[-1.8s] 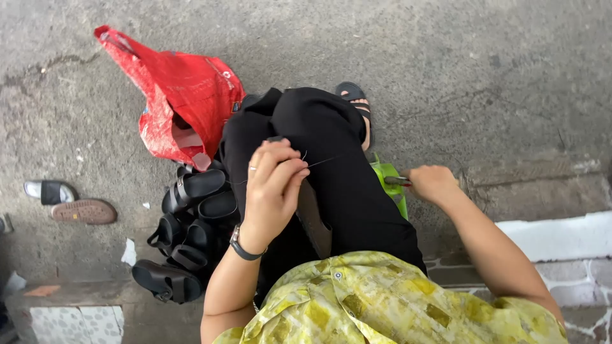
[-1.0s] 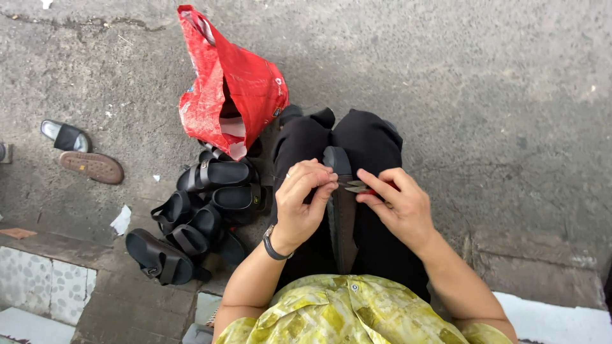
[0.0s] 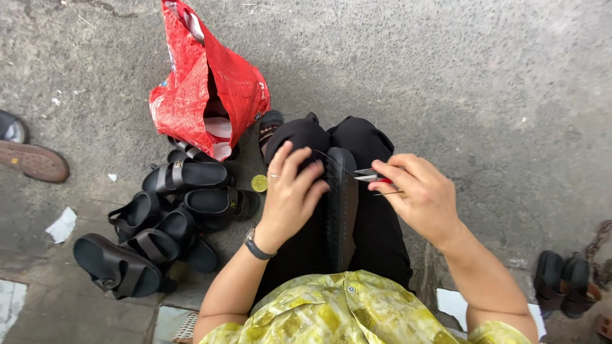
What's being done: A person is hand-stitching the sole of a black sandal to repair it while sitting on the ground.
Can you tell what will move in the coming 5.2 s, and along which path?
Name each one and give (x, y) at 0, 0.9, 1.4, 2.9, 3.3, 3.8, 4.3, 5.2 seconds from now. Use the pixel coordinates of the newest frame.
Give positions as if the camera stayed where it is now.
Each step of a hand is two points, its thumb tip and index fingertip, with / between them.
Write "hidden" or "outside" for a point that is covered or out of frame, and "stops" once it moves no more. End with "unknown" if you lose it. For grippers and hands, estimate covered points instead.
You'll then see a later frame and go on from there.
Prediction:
black sandal with brown strap: (340, 208) (340, 208) (342, 207) (348, 233) (341, 216) (349, 214) (345, 218) (368, 247)
red thread snips: (374, 177) (382, 162) (411, 234) stops
wooden-handled stitching awl: (394, 193) hidden hidden (451, 230) (370, 233) (373, 237) (379, 246) (391, 263)
thin stitching thread: (325, 155) (335, 281) stops
left hand: (327, 182)/(320, 165) (266, 181)/(287, 177) (355, 183)/(335, 142) (370, 267)/(365, 266) (323, 312)/(343, 300) (343, 255)/(332, 208) (348, 270)/(333, 216) (355, 292)/(361, 257)
right hand: (374, 182)/(375, 163) (388, 169)/(384, 145) (419, 247)/(418, 238) (430, 222)/(432, 207) (356, 229)/(349, 215) (353, 231)/(366, 199) (349, 237)/(362, 203) (379, 265)/(386, 226)

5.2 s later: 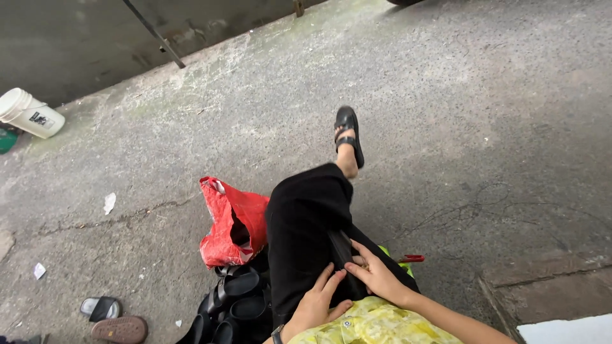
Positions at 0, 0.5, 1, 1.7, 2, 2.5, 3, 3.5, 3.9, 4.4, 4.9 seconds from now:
wooden-handled stitching awl: (361, 262) (358, 265) (362, 265) (361, 267) (365, 271) (372, 273) (371, 273) (353, 279) (350, 276) (346, 273) hidden
thin stitching thread: (254, 229) (254, 229) (254, 229) (254, 229) (254, 229) (254, 229) (254, 229) (245, 255) (238, 254) (252, 258) (296, 246)
left hand: (350, 303)/(343, 270) (343, 293)/(333, 265) (339, 291)/(333, 266) (319, 281)/(315, 262) (342, 292)/(328, 266) (345, 294)/(329, 268) (346, 295)/(329, 270) (328, 284)/(322, 268) (326, 292)/(330, 284) (330, 293)/(309, 247) (319, 280)/(327, 274)
right hand: (347, 263)/(348, 237) (341, 268)/(344, 238) (345, 265)/(345, 241) (369, 273)/(346, 262) (366, 277)/(345, 273) (372, 281)/(349, 276) (374, 282)/(350, 278) (351, 292)/(348, 276) (335, 291)/(326, 286) (330, 279)/(320, 269) (333, 270)/(325, 262)

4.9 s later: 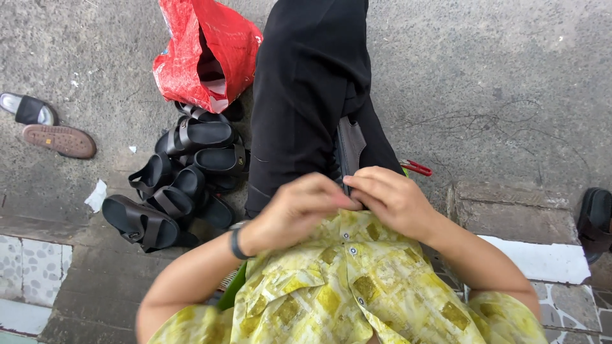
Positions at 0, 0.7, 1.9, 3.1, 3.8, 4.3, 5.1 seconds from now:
thin stitching thread: (346, 194) (338, 195) (300, 198) (270, 183) (270, 183) (266, 188) (377, 187)
left hand: (337, 206)/(353, 206) (328, 195)/(320, 178) (182, 172)/(190, 165) (347, 204)/(336, 166) (353, 201)/(346, 169) (351, 207)/(339, 179) (362, 200)/(366, 177)
right hand: (353, 191)/(346, 179) (360, 205)/(356, 189) (605, 134)/outside (385, 195)/(360, 185) (396, 197)/(362, 187) (363, 204)/(358, 193) (427, 205)/(398, 191)

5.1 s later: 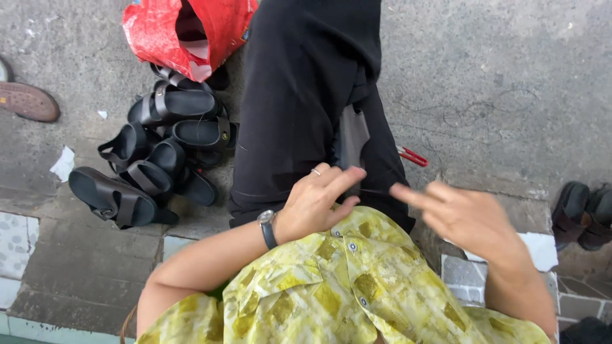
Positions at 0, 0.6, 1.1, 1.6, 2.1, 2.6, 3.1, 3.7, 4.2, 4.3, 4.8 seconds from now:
wooden-handled stitching awl: hidden (391, 208) (393, 206) (393, 191) (391, 186) (396, 200) (401, 202) (407, 205) (525, 142) (548, 139) (587, 200)
thin stitching thread: (375, 191) (369, 207) (367, 195) (369, 189) (370, 189) (374, 205) (375, 189) (372, 197) (390, 188) (393, 189) (388, 192)
left hand: (354, 196)/(361, 174) (363, 203)/(355, 203) (357, 203)/(355, 190) (356, 191)/(354, 186) (361, 196)/(356, 195) (369, 211)/(362, 212) (332, 207)/(314, 196) (335, 186)/(343, 202) (330, 183)/(343, 203) (330, 187)/(345, 202) (334, 193)/(336, 210)
right hand: (423, 208)/(394, 190) (368, 212)/(365, 209) (366, 208)/(366, 195) (372, 187)/(370, 187) (371, 181)/(369, 178) (371, 201)/(361, 185) (598, 157)/(592, 159) (385, 202)/(379, 192) (492, 142)/(493, 135) (514, 136)/(515, 130) (544, 188)/(553, 180)

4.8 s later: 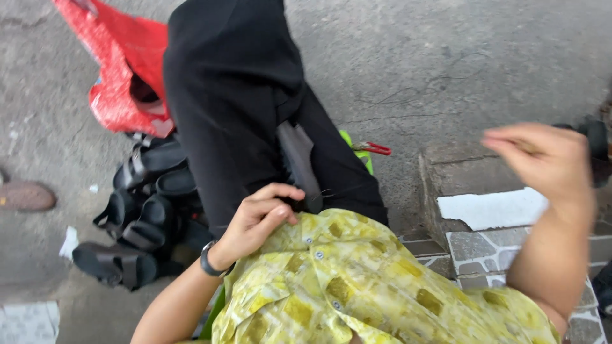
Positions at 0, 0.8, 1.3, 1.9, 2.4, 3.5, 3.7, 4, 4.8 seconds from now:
wooden-handled stitching awl: (526, 147) (339, 205) (384, 213) (395, 208) (383, 204) (455, 219) (453, 204) (358, 201) (340, 188)
thin stitching thread: (328, 193) (324, 208) (342, 200) (347, 200) (343, 200) (357, 205) (356, 204) (228, 229) (224, 223)
left hand: (285, 207)/(296, 222) (319, 209)/(291, 188) (315, 211)/(292, 207) (314, 208)/(292, 213) (314, 208)/(293, 212) (319, 207)/(292, 209) (314, 210)/(292, 213) (301, 207)/(288, 223) (307, 213)/(278, 201)
right hand: (487, 147)/(492, 137) (325, 200)/(319, 201) (365, 208)/(357, 209) (374, 210)/(370, 204) (365, 209)/(360, 206) (429, 226)/(418, 225) (437, 205)/(428, 198) (341, 208)/(331, 186) (320, 198)/(315, 200)

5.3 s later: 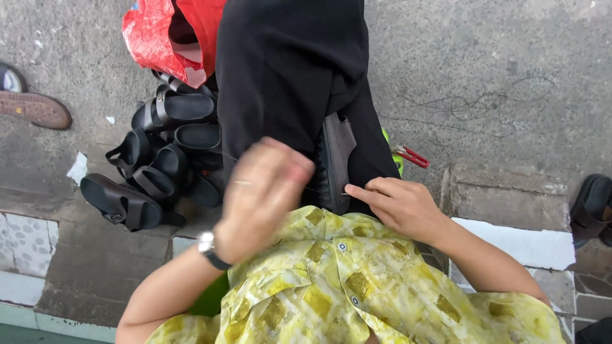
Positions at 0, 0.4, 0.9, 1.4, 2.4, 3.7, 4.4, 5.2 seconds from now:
wooden-handled stitching awl: (374, 194) (374, 190) hidden hidden hidden (371, 190) (372, 176) hidden
thin stitching thread: (242, 181) (243, 163) (240, 164) (243, 166) (362, 186) (337, 178) (243, 169) (331, 188)
left hand: (297, 174)/(297, 161) (331, 203)/(323, 173) (333, 204)/(322, 174) (330, 205)/(317, 177) (342, 204)/(343, 176) (318, 121)/(337, 142) (334, 198)/(325, 163) (320, 210)/(318, 211)
right hand: (371, 195)/(347, 185) (372, 195)/(344, 186) (346, 200)/(339, 189) (361, 201)/(337, 189) (402, 197)/(376, 185) (357, 193)/(351, 193) (371, 184)/(343, 178) (346, 192)/(342, 181)

